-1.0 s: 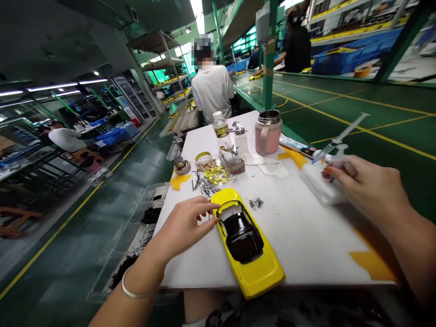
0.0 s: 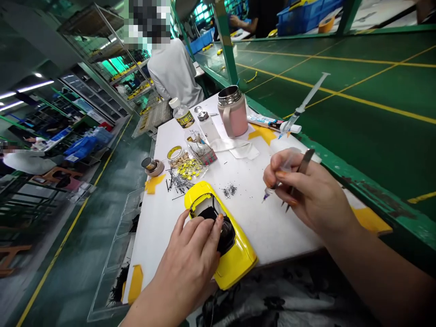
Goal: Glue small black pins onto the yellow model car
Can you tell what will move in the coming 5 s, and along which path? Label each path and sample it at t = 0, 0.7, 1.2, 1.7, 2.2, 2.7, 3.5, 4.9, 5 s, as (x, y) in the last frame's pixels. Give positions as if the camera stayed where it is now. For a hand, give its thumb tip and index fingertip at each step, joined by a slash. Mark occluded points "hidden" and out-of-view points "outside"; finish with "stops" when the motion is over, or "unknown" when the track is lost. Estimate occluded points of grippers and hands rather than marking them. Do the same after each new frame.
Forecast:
syringe with purple needle: (283, 173) (239, 244) (217, 261) (218, 257) (247, 236) (255, 230) (238, 240) (250, 200) (250, 200)
metal tweezers: (300, 174) (254, 247) (239, 253) (236, 254) (256, 242) (260, 238) (250, 237) (259, 200) (258, 200)
left hand: (212, 245)/(224, 217) (170, 195)/(172, 185) (171, 197)/(175, 190) (175, 198)/(179, 191) (175, 199)/(179, 192) stops
right hand: (275, 168)/(272, 167) (253, 209)/(237, 232) (232, 236)/(221, 256) (228, 237)/(222, 262) (249, 215)/(252, 236) (256, 211)/(258, 228) (234, 230)/(239, 259) (256, 184)/(255, 200) (254, 184)/(254, 202)

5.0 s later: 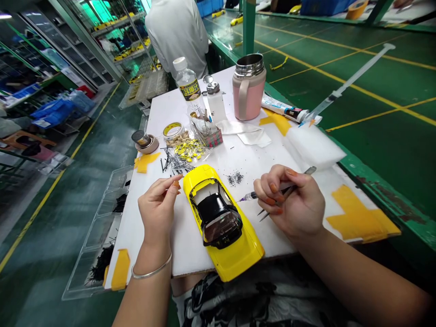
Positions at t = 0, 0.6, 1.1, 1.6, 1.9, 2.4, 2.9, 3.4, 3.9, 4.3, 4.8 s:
syringe with purple needle: (272, 190) (360, 132) (341, 122) stops
metal tweezers: (287, 191) (398, 108) outside (356, 299) (317, 269) (309, 233) (268, 228) (262, 229) (260, 227) (274, 243) (300, 194)
thin black pin: hidden hidden (137, 188) (269, 303) (262, 290) (255, 259) (239, 231) (237, 228) (238, 224) hidden hidden
left hand: (177, 182)/(181, 176) (173, 181)/(173, 177) (149, 194)/(147, 192) (254, 296)/(266, 275) (254, 303)/(257, 284) (226, 269)/(220, 265) (197, 246)/(177, 220) (200, 244)/(179, 217) (216, 240)/(191, 205) (217, 239)/(192, 206) (206, 234)/(185, 211)
right hand: (285, 172)/(281, 192) (373, 79)/(352, 110) outside (276, 321)/outside (272, 277)/(286, 297) (266, 255)/(272, 260) (242, 235)/(242, 240) (240, 229)/(241, 237) (243, 223)/(242, 229) (256, 233)/(245, 232) (269, 207)/(276, 207)

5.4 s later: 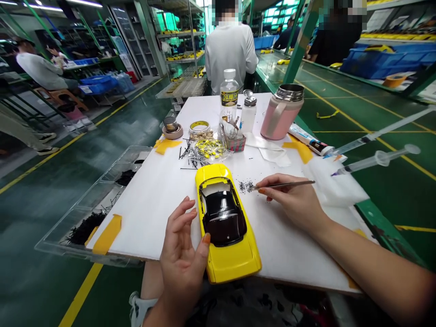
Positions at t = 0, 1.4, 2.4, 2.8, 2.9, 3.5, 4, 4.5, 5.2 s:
metal tweezers: (285, 184) (279, 190) (293, 180) (309, 181) (307, 180) (296, 181) (296, 181) (295, 189) (279, 201)
left hand: (206, 234)/(198, 215) (205, 238)/(211, 231) (204, 240)/(212, 237) (208, 240)/(214, 235) (207, 241)/(213, 236) (208, 241)/(214, 235) (206, 242)/(212, 238) stops
right hand: (257, 187)/(258, 186) (255, 188)/(250, 186) (267, 183)/(266, 185) (282, 187)/(280, 187) (280, 186)/(278, 187) (273, 187)/(271, 187) (274, 188)/(271, 188) (268, 195)/(265, 197) (253, 204)/(250, 207)

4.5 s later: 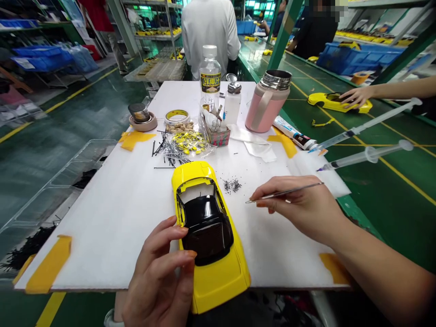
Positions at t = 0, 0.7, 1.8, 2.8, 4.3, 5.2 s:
metal tweezers: (285, 192) (268, 206) (281, 196) (244, 236) (237, 237) (236, 237)
left hand: (185, 261)/(194, 259) (184, 261)/(194, 263) (184, 262)/(194, 264) (184, 262)/(198, 264) stops
right hand: (256, 199)/(252, 200) (240, 210)/(236, 215) (250, 202)/(242, 205) (245, 234)/(224, 224) (248, 237)/(230, 235) (248, 237)/(232, 236)

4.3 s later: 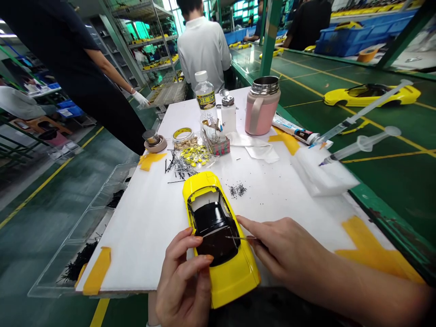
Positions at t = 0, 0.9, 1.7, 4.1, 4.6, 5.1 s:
yellow model car: (371, 95) (371, 95) (371, 95) hidden hidden (317, 258)
metal tweezers: (245, 238) (245, 238) (244, 242) hidden hidden (267, 192)

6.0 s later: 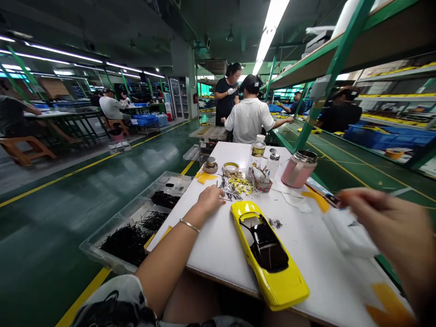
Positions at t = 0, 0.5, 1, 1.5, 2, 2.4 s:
yellow model car: (267, 252) (267, 252) (267, 252) (269, 251) (278, 254) (270, 252)
syringe with purple needle: (381, 215) (381, 215) (407, 215) (399, 220) (370, 224) (399, 241)
metal tweezers: (372, 228) (405, 231) (395, 215) (397, 216) (374, 216) (390, 248)
left hand: (226, 198)/(222, 195) (219, 201)/(215, 197) (223, 198)/(221, 196) (274, 263)/(289, 241) (287, 258)/(306, 249) (271, 257)/(286, 241)

